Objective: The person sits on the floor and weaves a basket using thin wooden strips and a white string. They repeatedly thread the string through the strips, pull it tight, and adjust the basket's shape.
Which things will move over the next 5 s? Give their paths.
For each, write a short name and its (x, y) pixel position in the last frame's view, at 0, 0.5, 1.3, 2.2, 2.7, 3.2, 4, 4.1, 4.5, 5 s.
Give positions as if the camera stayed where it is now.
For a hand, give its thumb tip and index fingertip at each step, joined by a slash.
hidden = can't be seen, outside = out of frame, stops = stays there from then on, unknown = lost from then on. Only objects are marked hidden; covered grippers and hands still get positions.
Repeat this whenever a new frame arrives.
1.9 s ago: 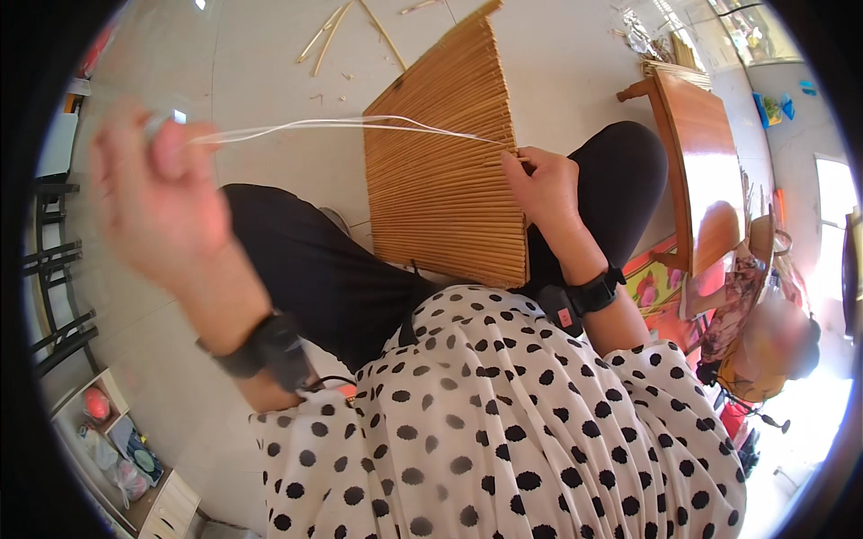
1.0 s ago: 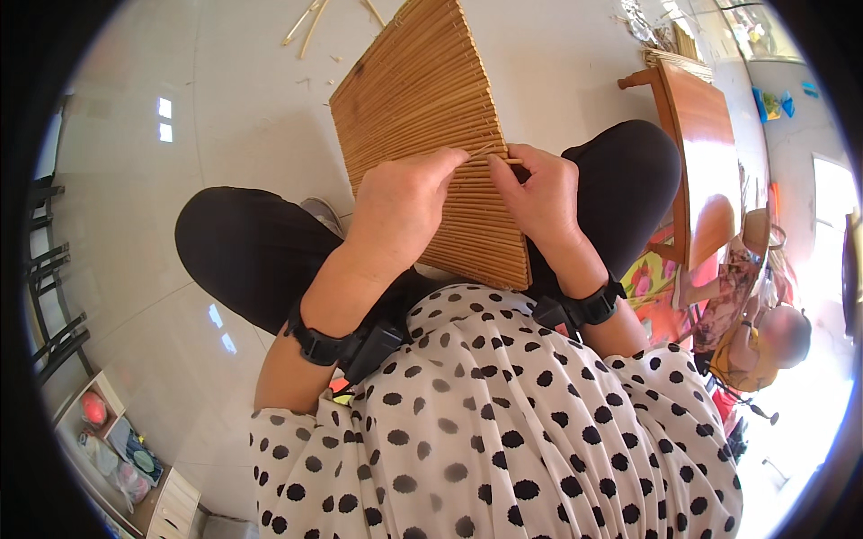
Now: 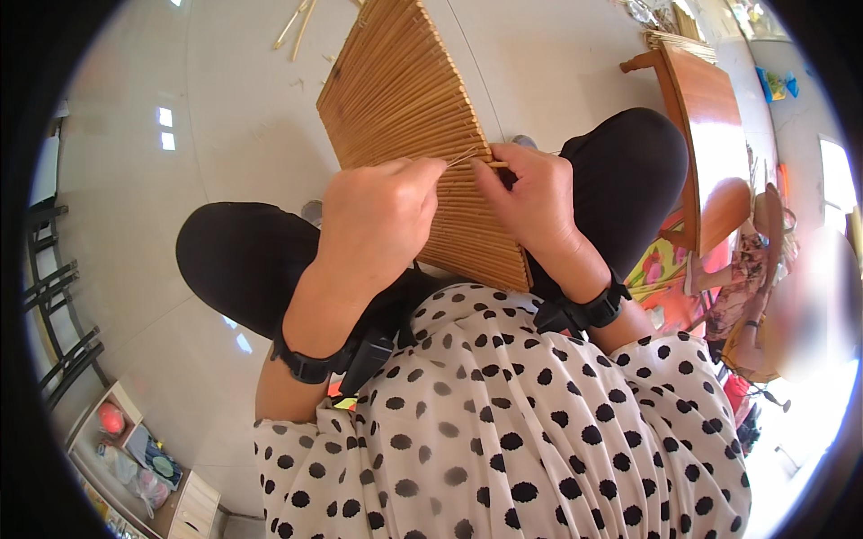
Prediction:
woven wooden-strip panel: (415, 137) (400, 140) (410, 116) (390, 107) (389, 118) (431, 119) (521, 90) (519, 90) (543, 88) (507, 113)
white string: (458, 160) (418, 165) (417, 153) (409, 147) (405, 144) hidden hidden hidden hidden hidden
metal sewing needle: (457, 158) (417, 162) hidden hidden hidden hidden hidden hidden (535, 72) (541, 95)
left hand: (427, 183)/(435, 172) (390, 185)/(397, 172) (387, 166)/(398, 154) (410, 161)/(405, 157) (345, 91)/(345, 52) (391, 115)/(394, 119) (490, 103)/(476, 92) (493, 102)/(476, 89) (538, 183)/(534, 119) (531, 130)/(531, 106)
right hand: (474, 164)/(492, 166) (439, 168)/(460, 176) (431, 167)/(456, 172) (423, 173)/(445, 181) (423, 161)/(443, 167) (467, 144)/(488, 133) (576, 123)/(591, 109) (551, 126)/(558, 115) (543, 107)/(554, 103) (555, 125)/(570, 145)

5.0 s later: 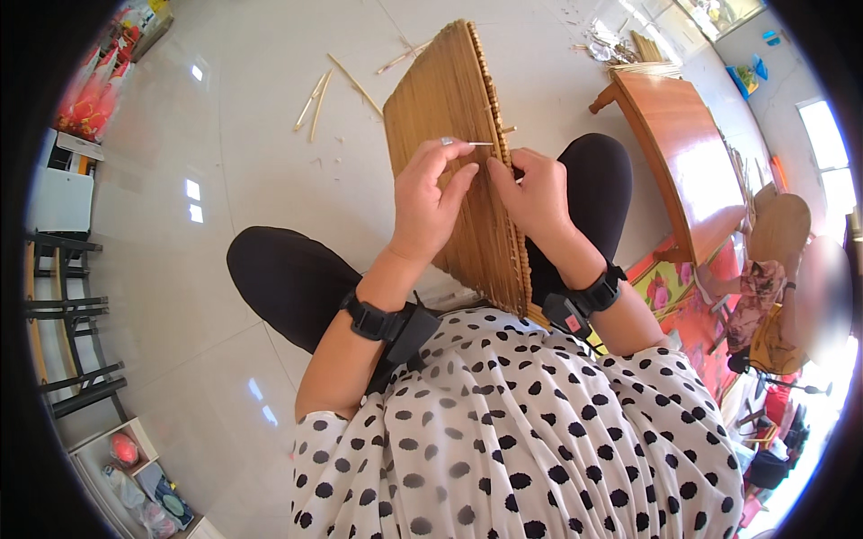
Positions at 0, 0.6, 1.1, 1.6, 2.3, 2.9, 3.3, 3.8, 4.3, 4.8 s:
woven wooden-strip panel: (456, 162) (451, 158) (448, 164) (451, 190) (430, 194) (423, 190) (420, 183) (418, 177) (418, 176) (413, 183)
white string: hidden hidden hidden (425, 136) (313, 193) (429, 185) (425, 177) (426, 175) (428, 177) (422, 186)
metal sewing needle: (479, 143) (477, 157) (477, 154) (323, 119) (94, 221) (430, 169) (422, 175) stops
left hand: (471, 169)/(467, 151) (466, 152)/(461, 152) (477, 158)/(471, 149) (341, 116)/(353, 122) (108, 238)/(121, 226) (410, 189)/(412, 183) (401, 195)/(403, 186) (403, 193)/(405, 183) (404, 195)/(406, 184) (398, 193)/(401, 183)
right hand: (492, 163)/(511, 177) (484, 174)/(504, 191) (484, 172)/(506, 191) (481, 175)/(500, 191) (454, 185)/(461, 168) (454, 196)/(454, 167) (454, 195)/(457, 164) (452, 194)/(454, 162) (454, 197)/(455, 164) (449, 204)/(445, 171)

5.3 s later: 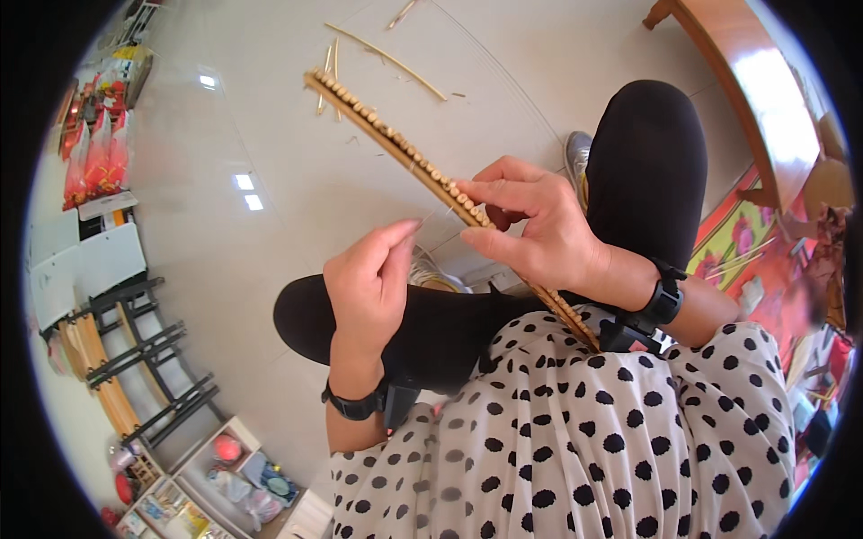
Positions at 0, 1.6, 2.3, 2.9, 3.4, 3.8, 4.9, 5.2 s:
woven wooden-strip panel: (445, 191) (421, 184) (424, 178) (424, 183) (448, 193) (466, 218) (483, 131) (511, 180)
white string: (434, 220) (415, 239) hidden hidden (439, 192) (434, 194) hidden hidden
metal sewing needle: (429, 216) (410, 232) hidden hidden hidden hidden (489, 113) (520, 141)
left hand: (404, 235)/(411, 223) (398, 250)/(397, 243) (411, 232)/(410, 225) (420, 218)/(402, 211) (311, 165)/(326, 118) (341, 132)/(349, 124) (560, 218)/(532, 191) (528, 185)/(520, 165)
right hand: (472, 235)/(455, 187) (455, 242)/(438, 195) (464, 238)/(445, 190) (460, 241)/(440, 193) (462, 212)/(450, 175) (488, 226)/(470, 168) (510, 134)/(535, 131) (552, 166)/(574, 172)

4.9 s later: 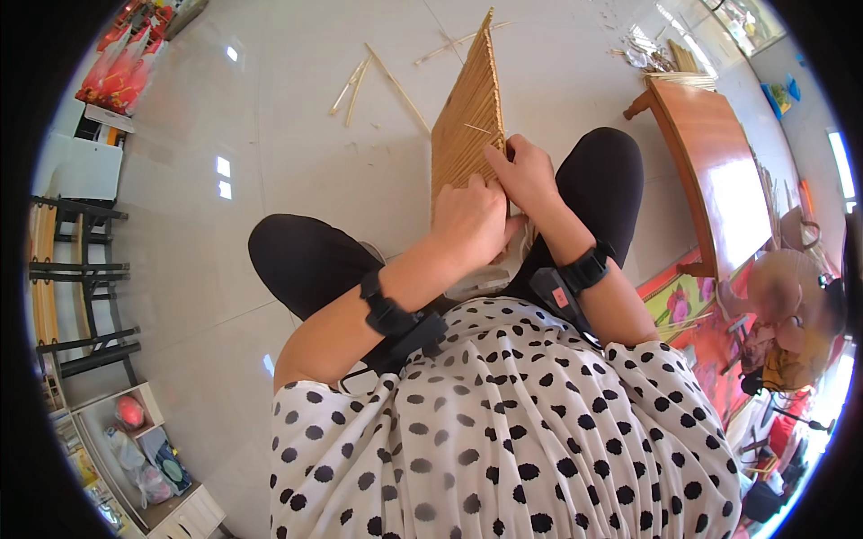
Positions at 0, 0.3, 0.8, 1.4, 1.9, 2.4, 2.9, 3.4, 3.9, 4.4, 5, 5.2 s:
woven wooden-strip panel: (469, 141) (480, 182) (477, 168) (491, 183) (477, 183) (471, 178) (462, 169) (466, 174) (463, 175) (465, 174) (464, 165) (465, 161)
white string: hidden hidden hidden (472, 132) (398, 159) (479, 159) (491, 169) (457, 183) (454, 182) (490, 167) (453, 175) (455, 169)
metal sewing needle: (477, 129) (494, 154) (516, 155) (386, 131) (222, 131) hidden hidden hidden hidden hidden hidden hidden
left hand: (511, 218)/(494, 193) (492, 185)/(490, 171) (515, 160)/(513, 157) (418, 123)/(429, 125) (243, 147)/(259, 139) (450, 146)/(454, 150) (487, 189)/(484, 185) (502, 203)/(497, 198) (493, 200)/(488, 194) (481, 180)/(481, 182) (496, 195)/(489, 189) (495, 188)/(488, 181)
right hand: (488, 149)/(506, 156) (513, 175)/(529, 188) (522, 166)/(536, 186) (533, 161)/(543, 184) (524, 163)/(537, 183) (516, 161)/(533, 180) (515, 162)/(533, 181) (521, 167)/(532, 175) stops

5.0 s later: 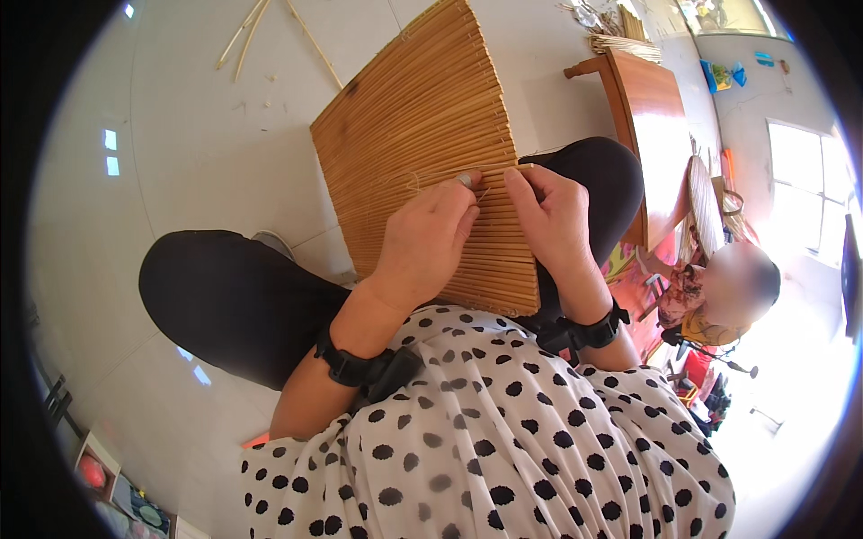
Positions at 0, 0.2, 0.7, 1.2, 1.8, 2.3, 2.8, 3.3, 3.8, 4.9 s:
woven wooden-strip panel: (425, 162) (427, 158) (432, 159) (442, 152) (440, 156) (435, 158) (434, 156) (438, 152) stops
white string: (415, 182) (421, 176) (423, 182) (430, 181) (458, 181) (489, 174) (488, 178) (489, 176) (490, 180) (478, 185)
left hand: (472, 212)/(467, 206) (475, 205)/(468, 199) (482, 214)/(478, 207) (463, 216)/(464, 210) (438, 166)/(432, 166) (450, 189)/(463, 175) (447, 196)/(466, 178) (448, 196)/(465, 180) (446, 201)/(462, 186) (435, 192)/(453, 187)
right hand: (505, 173)/(511, 185) (508, 176)/(509, 178) (514, 170)/(516, 186) (502, 180)/(505, 193) (504, 181)/(507, 193) (503, 183)/(506, 182) (500, 185)/(505, 181) (499, 186)/(504, 185) (499, 190)/(505, 196) (486, 199)/(495, 196)

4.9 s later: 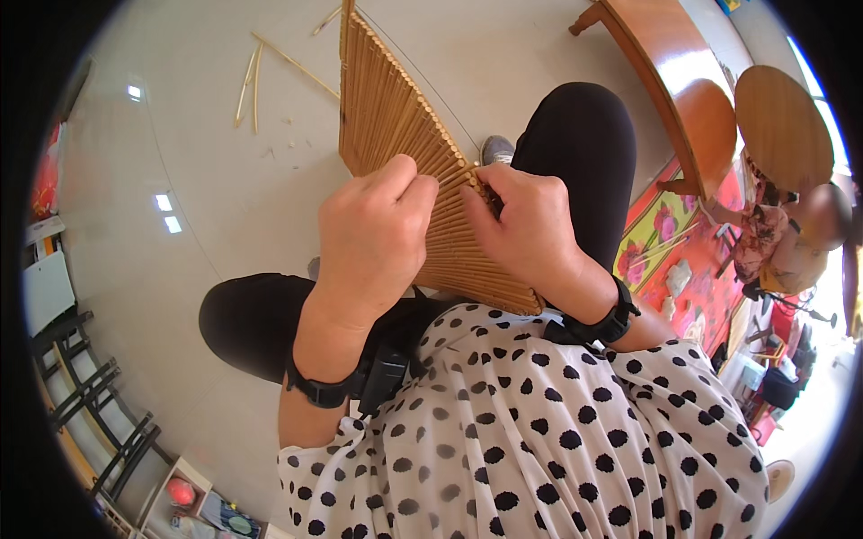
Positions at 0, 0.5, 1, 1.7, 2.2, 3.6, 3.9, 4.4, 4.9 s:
woven wooden-strip panel: (411, 162) (407, 161) (405, 161) (406, 157) (382, 176) (374, 169) (372, 171) (363, 179) (363, 177)
white string: (450, 181) (433, 188) (416, 192) hidden hidden hidden hidden hidden hidden
left hand: (411, 199)/(422, 191) (415, 197)/(420, 190) (391, 214)/(390, 206) (412, 195)/(406, 191) (388, 219)/(378, 214) (420, 178)/(415, 175) (420, 180)/(413, 178) (400, 199)/(397, 198) (412, 192)/(407, 192)
right hand: (469, 191)/(479, 185) (450, 201)/(466, 204) (444, 202)/(458, 201) (433, 212)/(452, 212) (422, 242)/(436, 231) (437, 173)/(459, 181) (440, 169)/(454, 170) (426, 175)/(455, 188) (429, 173)/(460, 185)

